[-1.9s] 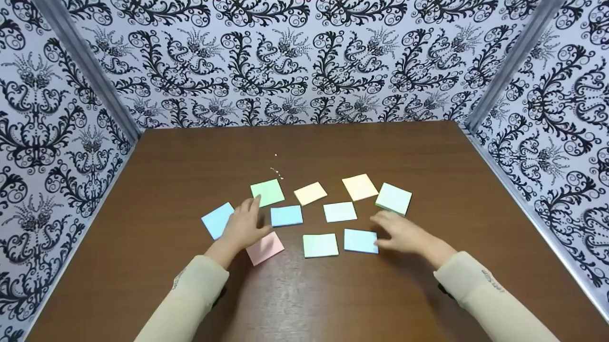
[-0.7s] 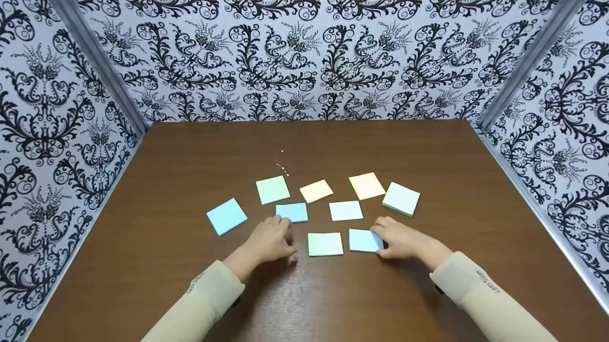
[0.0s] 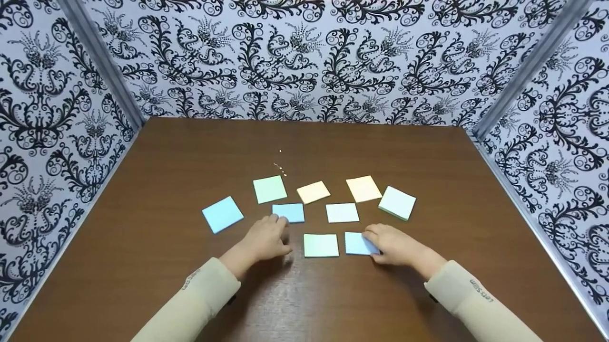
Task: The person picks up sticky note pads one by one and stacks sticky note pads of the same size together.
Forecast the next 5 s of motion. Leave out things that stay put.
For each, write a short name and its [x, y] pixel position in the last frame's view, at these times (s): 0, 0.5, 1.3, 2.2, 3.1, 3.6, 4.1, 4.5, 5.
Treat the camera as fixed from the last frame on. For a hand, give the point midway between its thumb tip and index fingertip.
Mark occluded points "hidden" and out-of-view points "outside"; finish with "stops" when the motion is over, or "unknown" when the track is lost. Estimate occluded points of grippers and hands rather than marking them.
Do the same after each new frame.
light blue rectangular sticky note pad: [362, 243] [361, 239] [330, 235] [321, 244] stops
left hand: [291, 240] [292, 242] [296, 240] [296, 242] [298, 245] [302, 246] [304, 246] [293, 235] [294, 241]
right hand: [369, 246] [368, 241] [338, 238] [329, 246] [324, 245] [324, 244] [325, 242] [347, 213] [351, 216]

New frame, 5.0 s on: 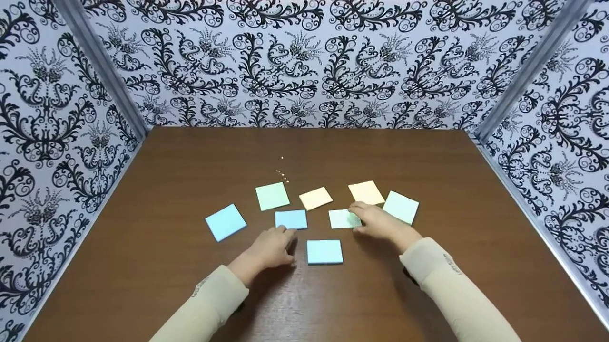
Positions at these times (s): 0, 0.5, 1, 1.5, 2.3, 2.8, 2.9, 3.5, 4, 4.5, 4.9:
pale green rectangular sticky note pad: [344, 219] [344, 219] [344, 221] [343, 222] [324, 249] stops
left hand: [298, 248] [307, 253] [310, 252] [312, 254] stops
right hand: [354, 221] [351, 220] [350, 225] [349, 226] [331, 250] [330, 252] [329, 253] [327, 253] [333, 250] stops

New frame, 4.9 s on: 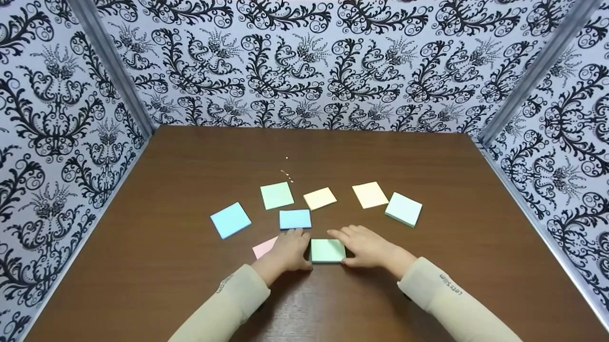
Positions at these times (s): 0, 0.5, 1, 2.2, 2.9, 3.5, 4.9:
blue rectangular sticky note pad: [295, 219] [295, 219] [295, 219] [295, 219] [296, 220] [314, 227] [328, 249]
left hand: [312, 255] [312, 255] [312, 255] [274, 255] [276, 254] [286, 248] [308, 250]
right hand: [336, 248] [348, 229] [340, 248] [303, 223] [302, 220] [320, 229] [334, 252]

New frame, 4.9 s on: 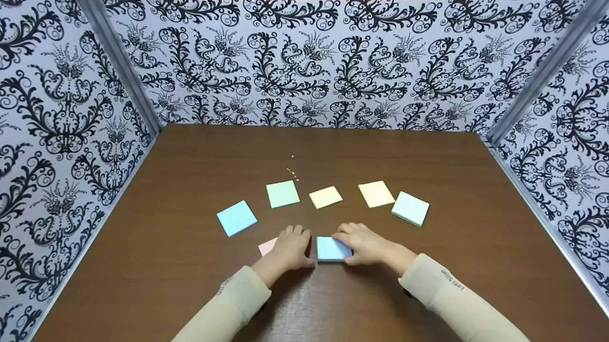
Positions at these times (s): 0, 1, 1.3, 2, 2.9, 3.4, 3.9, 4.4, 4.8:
yellow rectangular sticky note pad: [325, 197] [325, 197] [325, 197] [325, 197] [325, 197] [325, 197] [325, 198] [328, 203] [332, 208]
right hand: [339, 251] [349, 245] [347, 246] [347, 246] [352, 234] [344, 207] [331, 202] [334, 203] [338, 209]

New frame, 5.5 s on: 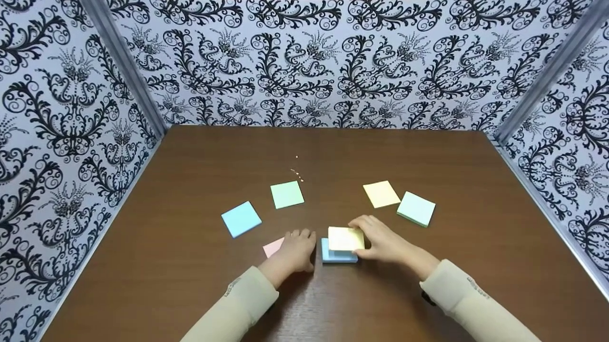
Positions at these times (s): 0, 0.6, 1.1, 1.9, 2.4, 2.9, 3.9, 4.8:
yellow rectangular sticky note pad: [346, 238] [339, 249] [340, 247] [340, 248] stops
pink sticky note pad: [274, 248] [274, 248] [274, 248] [274, 248] [274, 248] [274, 248] [274, 248] [290, 245]
left hand: [316, 252] [320, 253] [324, 251] [325, 254] [324, 254] [322, 256] [277, 257] [277, 251]
right hand: [353, 241] [347, 251] [346, 251] [344, 249] [352, 237] [354, 246] [313, 241] [303, 247]

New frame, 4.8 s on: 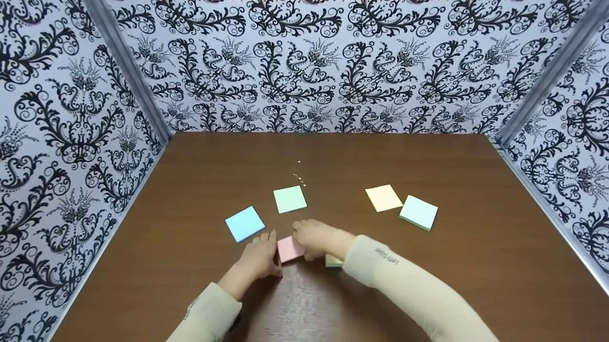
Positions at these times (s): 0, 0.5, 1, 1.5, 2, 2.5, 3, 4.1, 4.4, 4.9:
pink sticky note pad: [293, 249] [334, 240] [345, 248] stops
left hand: [281, 255] [306, 248] [326, 254] [327, 257] stops
right hand: [306, 251] [341, 244] [352, 251] [350, 255] [349, 256] [356, 253] stops

